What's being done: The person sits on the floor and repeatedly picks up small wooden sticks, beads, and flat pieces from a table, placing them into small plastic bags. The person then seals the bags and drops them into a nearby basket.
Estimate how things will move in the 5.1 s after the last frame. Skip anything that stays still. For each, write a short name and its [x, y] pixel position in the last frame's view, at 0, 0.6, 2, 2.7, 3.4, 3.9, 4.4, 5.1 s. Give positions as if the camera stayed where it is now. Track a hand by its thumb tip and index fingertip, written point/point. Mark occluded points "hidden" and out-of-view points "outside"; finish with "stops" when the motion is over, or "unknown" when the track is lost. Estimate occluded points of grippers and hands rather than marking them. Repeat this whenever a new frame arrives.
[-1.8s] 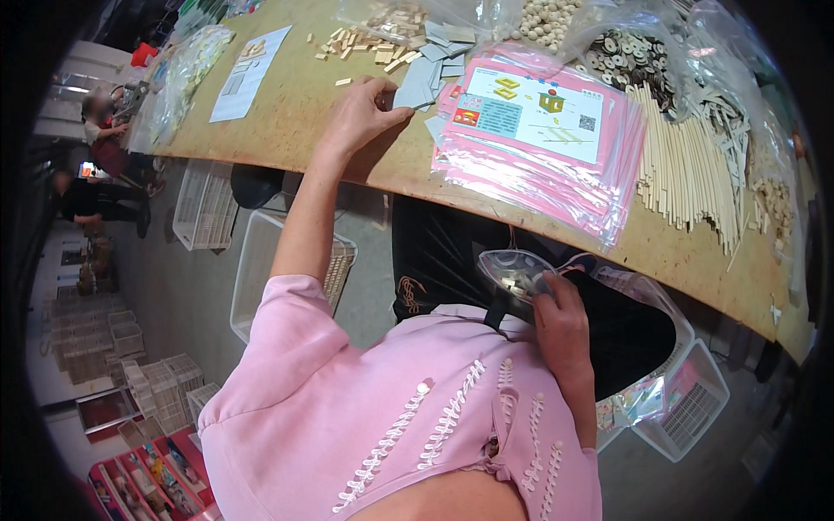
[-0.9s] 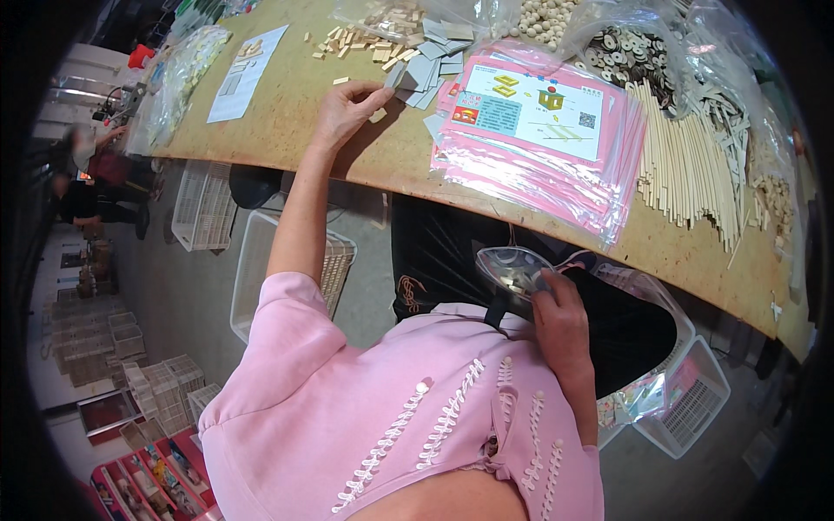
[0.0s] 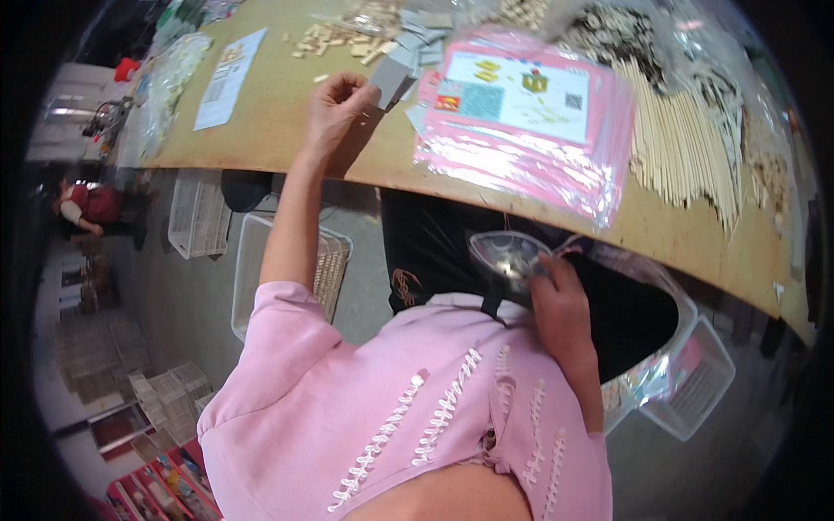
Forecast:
small pink and clear zip bag: [508, 260] [521, 253] [551, 257] [580, 252] [580, 270] [601, 265] [626, 266] [647, 256]
grey rectangular flat pieces: [388, 81] [517, 166] hidden hidden hidden hidden hidden hidden
small round discs: hidden hidden [587, 50] [614, 250] hidden hidden hidden hidden
bunch of thin wooden sticks: hidden hidden hidden hidden [646, 142] [633, 240] hidden hidden
left hand: [374, 90]/[374, 89] [523, 149]/[536, 137] [575, 50]/[581, 43] [621, 211]/[628, 207] [652, 143]/[660, 140] [628, 244]/[641, 224] [610, 251]/[609, 235] [621, 259]/[629, 248]
right hand: [538, 289]/[539, 286] [547, 287]/[546, 281] [567, 297]/[570, 288] [591, 291]/[598, 285] [589, 308]/[595, 302] [610, 301]/[614, 297] [640, 300]/[646, 294] [722, 109]/[728, 109]

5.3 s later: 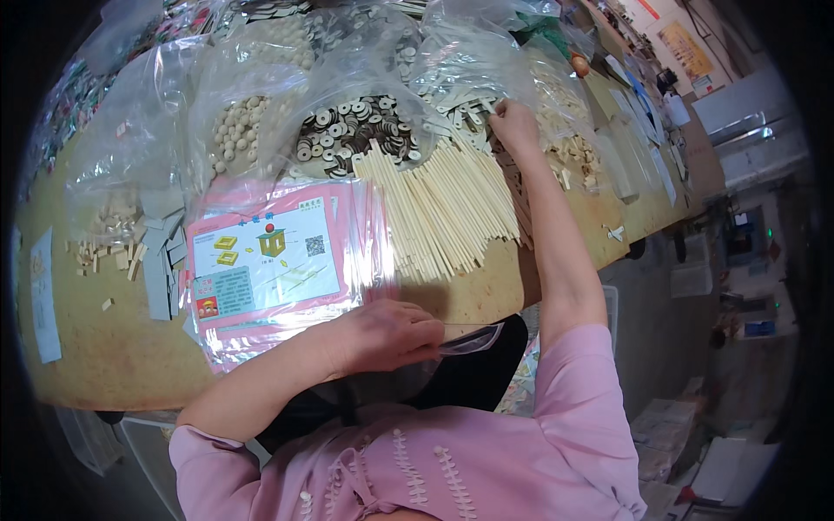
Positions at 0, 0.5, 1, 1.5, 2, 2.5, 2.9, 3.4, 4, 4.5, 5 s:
small pink and clear zip bag: [456, 343] [458, 347] [461, 350] [478, 385] [469, 388] [458, 392] [456, 380] [459, 381] [451, 374] [453, 367] [451, 366]
flat wooden strips with holes: [495, 111] [512, 112] [549, 210] [514, 383] [493, 406] [468, 410] [468, 398] hidden hidden hidden hidden
left hand: [433, 357]/[427, 344] [432, 365]/[424, 355] [426, 352]/[434, 349] [428, 387]/[435, 384] [425, 387]/[433, 387] [425, 387]/[435, 386] [422, 381]/[431, 375] [417, 384]/[426, 379] [410, 382]/[421, 376] [410, 378]/[415, 376] [414, 378]/[414, 377]
right hand: [493, 115]/[499, 113] [505, 101]/[513, 91] [539, 218]/[537, 210] [507, 382]/[518, 374] [481, 406]/[490, 397] [475, 413]/[472, 405] [477, 400]/[480, 391] [474, 394]/[486, 380] [558, 213]/[561, 207] [554, 175]/[564, 178] [549, 181]/[554, 177]

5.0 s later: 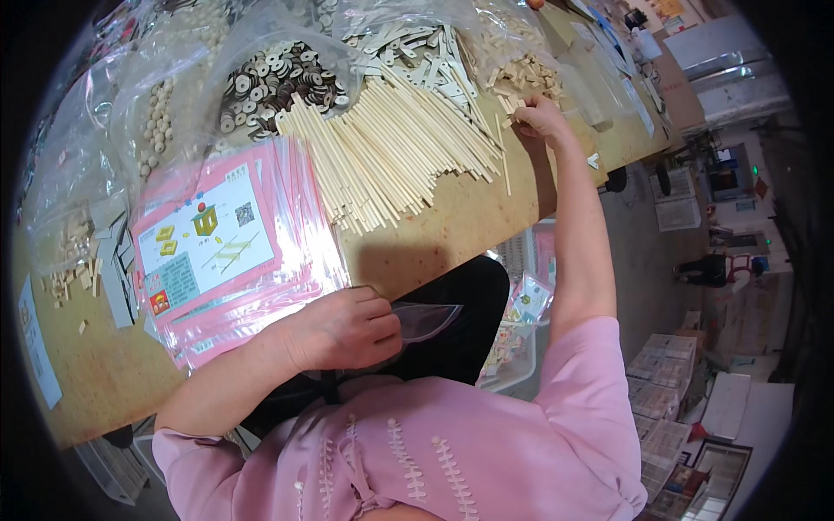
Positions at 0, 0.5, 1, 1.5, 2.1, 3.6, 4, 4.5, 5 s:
small pink and clear zip bag: [417, 323] [414, 330] [426, 341] [431, 348] [443, 343] [582, 342] [502, 293] [493, 280] [493, 280]
handful of small wooden blocks: [513, 107] [515, 105] [526, 182] [445, 300] hidden hidden hidden hidden hidden
filled pink craft kit bag: [529, 300] [529, 300] [529, 300] [529, 300] [529, 300] [529, 300] [529, 300] [518, 305] [500, 306]
left hand: [379, 341]/[378, 340] [376, 343]/[386, 339] [385, 334]/[392, 327] [391, 332]/[401, 325] [394, 315]/[399, 304] [426, 335]/[423, 338] [419, 297]/[428, 292] [404, 268]/[441, 260] [404, 276]/[444, 266]
right hand: [510, 113]/[515, 109] [510, 112]/[517, 108] [519, 181]/[512, 172] [452, 305]/[449, 285] [476, 316]/[476, 308] [613, 333]/[611, 323] [469, 305]/[476, 297] [517, 314]/[528, 316] [507, 318]/[508, 321]

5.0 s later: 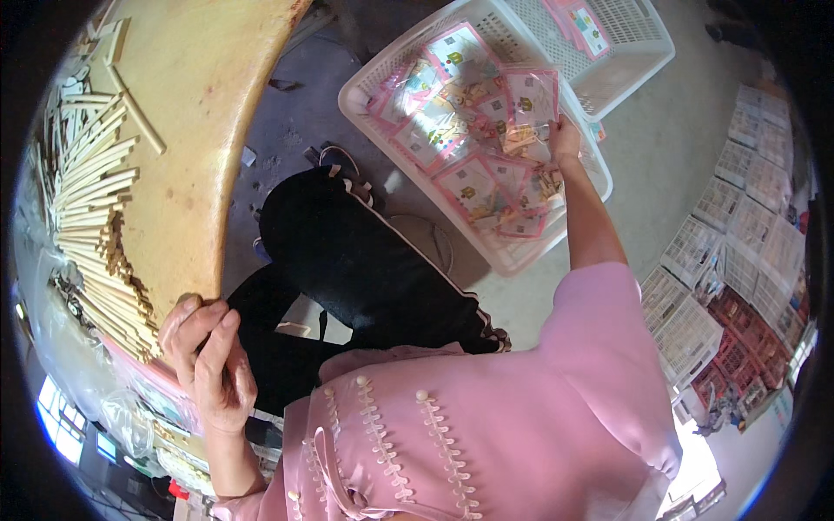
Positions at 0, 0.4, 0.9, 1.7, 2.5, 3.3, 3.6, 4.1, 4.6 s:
filled pink craft kit bag: [529, 111] [523, 144] [453, 313] hidden hidden hidden hidden hidden hidden
left hand: [226, 334]/[229, 312] [235, 315]/[221, 283] [266, 311]/[229, 278] [131, 257]/[88, 227] unknown
right hand: [549, 121]/[554, 123] [556, 160]/[554, 166] outside unknown

